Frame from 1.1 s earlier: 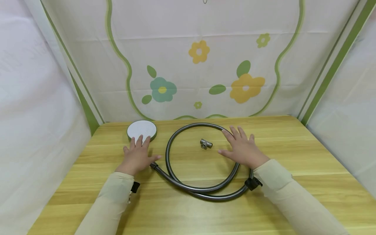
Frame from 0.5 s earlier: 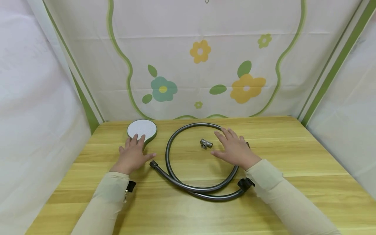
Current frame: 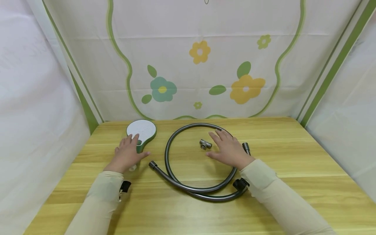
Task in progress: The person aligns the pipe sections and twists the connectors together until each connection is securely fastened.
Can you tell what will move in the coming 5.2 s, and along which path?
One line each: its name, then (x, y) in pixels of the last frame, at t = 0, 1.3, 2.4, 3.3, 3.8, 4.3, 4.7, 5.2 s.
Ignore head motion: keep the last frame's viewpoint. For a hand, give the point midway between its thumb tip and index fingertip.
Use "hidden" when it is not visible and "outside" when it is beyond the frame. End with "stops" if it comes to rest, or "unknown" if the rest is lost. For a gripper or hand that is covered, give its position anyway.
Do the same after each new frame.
left hand: (143, 144) (135, 143) (134, 146) (135, 147) stops
right hand: (208, 144) (190, 148) (177, 149) (165, 151) (159, 153) (155, 157) (150, 160) (148, 162)

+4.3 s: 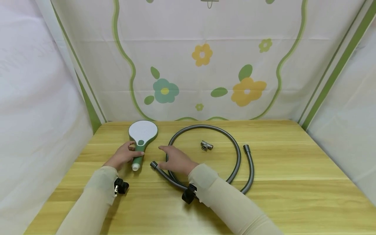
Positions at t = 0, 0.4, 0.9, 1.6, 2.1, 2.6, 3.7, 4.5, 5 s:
green and white shower head: (142, 136) (142, 136) (142, 136) (142, 136) (142, 136) (142, 136) (142, 136) (143, 135) (145, 127)
left hand: (137, 149) (137, 149) (137, 149) (137, 149) (137, 149) (137, 149) (137, 149) (139, 149) (142, 143)
right hand: (157, 157) (152, 160) (150, 162) (152, 166) (152, 168) (152, 168) (153, 168) (154, 167) (155, 163)

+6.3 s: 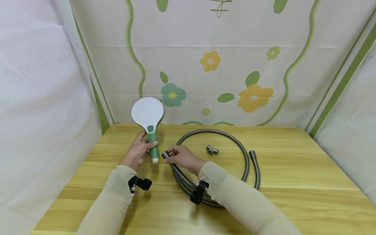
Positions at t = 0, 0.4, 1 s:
green and white shower head: (149, 121) (151, 118) (154, 114)
left hand: (151, 136) (155, 134) (158, 130)
right hand: (163, 159) (168, 158) (172, 158)

